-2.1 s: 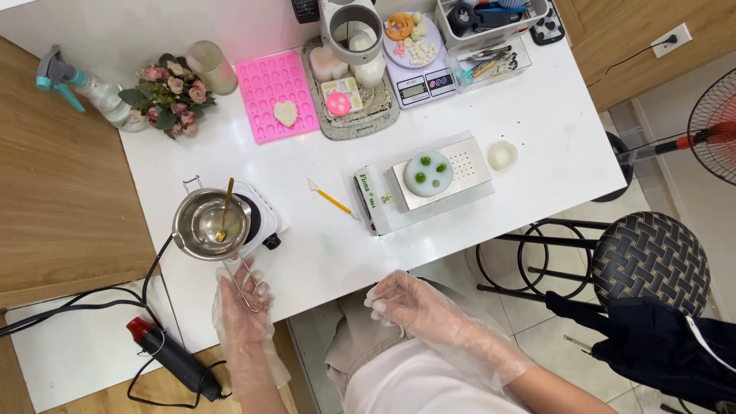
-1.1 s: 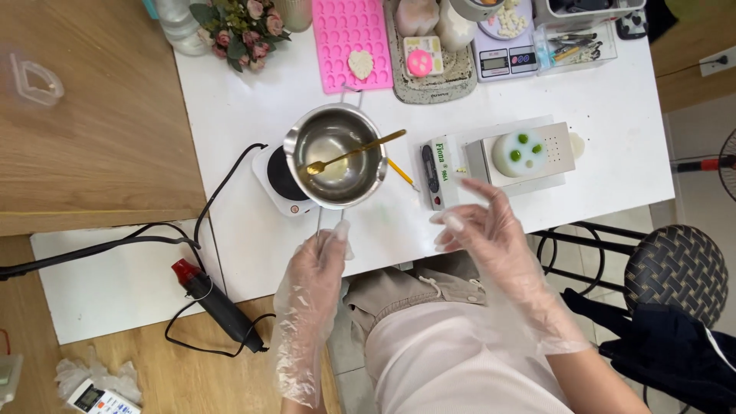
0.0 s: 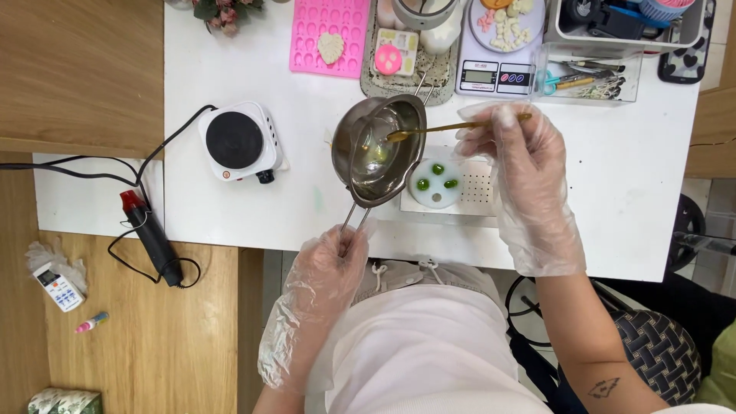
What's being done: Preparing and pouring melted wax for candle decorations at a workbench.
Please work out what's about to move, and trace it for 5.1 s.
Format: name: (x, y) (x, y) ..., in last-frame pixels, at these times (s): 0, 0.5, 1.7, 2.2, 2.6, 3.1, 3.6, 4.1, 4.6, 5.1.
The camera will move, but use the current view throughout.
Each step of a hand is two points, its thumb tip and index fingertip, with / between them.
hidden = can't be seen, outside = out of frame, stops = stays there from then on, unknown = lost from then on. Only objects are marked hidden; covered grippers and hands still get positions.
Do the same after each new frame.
stainless steel melting pot: (378, 151) (391, 162) (405, 159) (408, 158) (409, 157) stops
long gold spoon: (458, 125) (464, 130) (475, 133) stops
left hand: (363, 237)/(355, 245) (372, 241)/(362, 251) (377, 237)/(366, 245) (378, 237)/(365, 244) (376, 234)/(364, 243) stops
right hand: (501, 114)/(479, 120) (510, 120)/(490, 126) (515, 122)/(493, 129) (516, 126)/(495, 130) (516, 125)/(496, 130) (518, 124)/(497, 128) stops

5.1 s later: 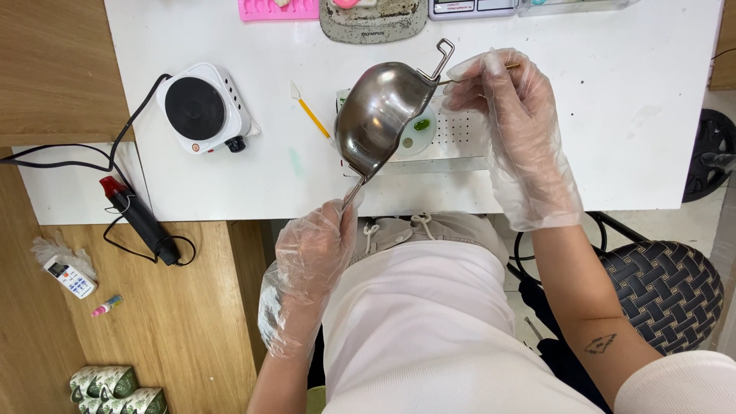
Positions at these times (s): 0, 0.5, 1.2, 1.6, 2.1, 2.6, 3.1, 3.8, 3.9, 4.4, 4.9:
stainless steel melting pot: (382, 115) (380, 114) (376, 113) (368, 110) (369, 113) (369, 112) (370, 111) (410, 103) (414, 104) (421, 109) (422, 113)
long gold spoon: (455, 79) (453, 79) (449, 80) (446, 77) (443, 76) (442, 76) (441, 76) (481, 83) (485, 86) (497, 89) (500, 93)
left hand: (350, 205)/(338, 214) (350, 204)/(337, 213) (351, 203)/(338, 214) (346, 200)/(334, 210) (348, 203)/(336, 210) (348, 203)/(337, 209) (349, 201)/(336, 212) (371, 194)/(354, 207) stops
right hand: (495, 63)/(477, 68) (494, 62)/(474, 68) (490, 63)/(470, 68) (488, 58)/(470, 64) (483, 57)/(465, 64) (479, 57)/(461, 67) (480, 56)/(461, 66) (521, 66)/(498, 76) (524, 69)/(502, 80) (536, 74)/(513, 84) (539, 77)/(514, 86)

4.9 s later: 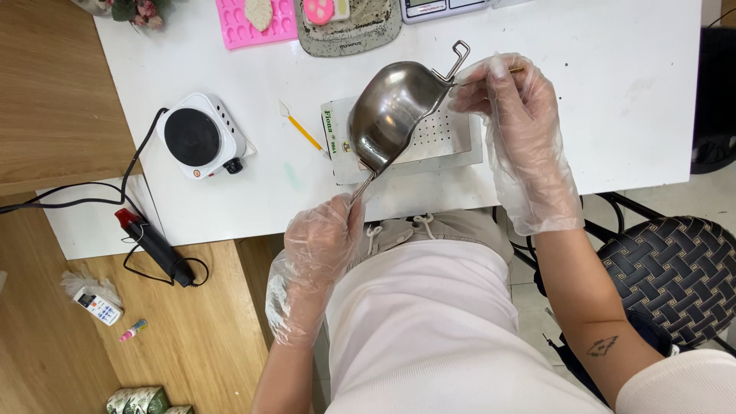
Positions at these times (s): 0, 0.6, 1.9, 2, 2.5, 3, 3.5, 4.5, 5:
long gold spoon: (465, 83) (466, 84) (467, 83) (466, 83) (466, 82) (462, 81) (462, 81) (455, 80) (446, 78)
right hand: (499, 63)/(479, 74) (498, 64)/(479, 77) (498, 64)/(480, 76) (498, 64)/(480, 75) (498, 63)/(481, 75) (497, 63)/(479, 73) (494, 61)/(477, 73) (488, 61)/(470, 71) (477, 60)/(459, 71)

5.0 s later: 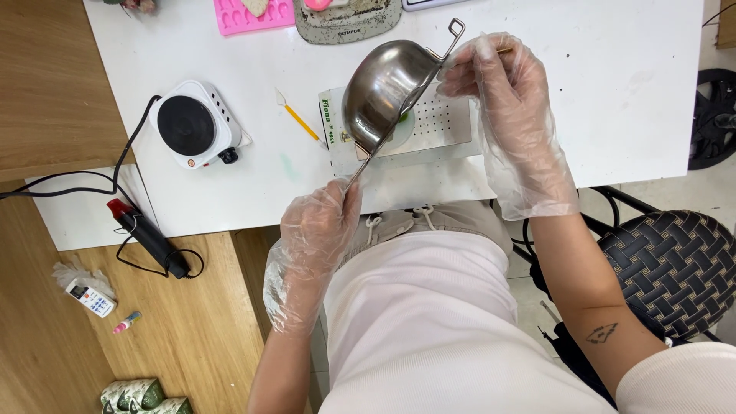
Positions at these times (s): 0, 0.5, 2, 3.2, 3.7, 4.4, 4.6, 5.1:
stainless steel melting pot: (388, 94) (383, 94) (374, 81) (380, 85) stops
left hand: (356, 184)/(342, 194) (354, 187)/(339, 198) (341, 175)/(329, 185) (343, 175)/(332, 184) stops
right hand: (484, 46)/(466, 59) (476, 46)/(457, 57) (484, 35)/(465, 41) (484, 43)/(463, 57) (482, 43)/(463, 55) (489, 46)/(472, 59) (489, 47)/(473, 59) (491, 38)/(471, 52)

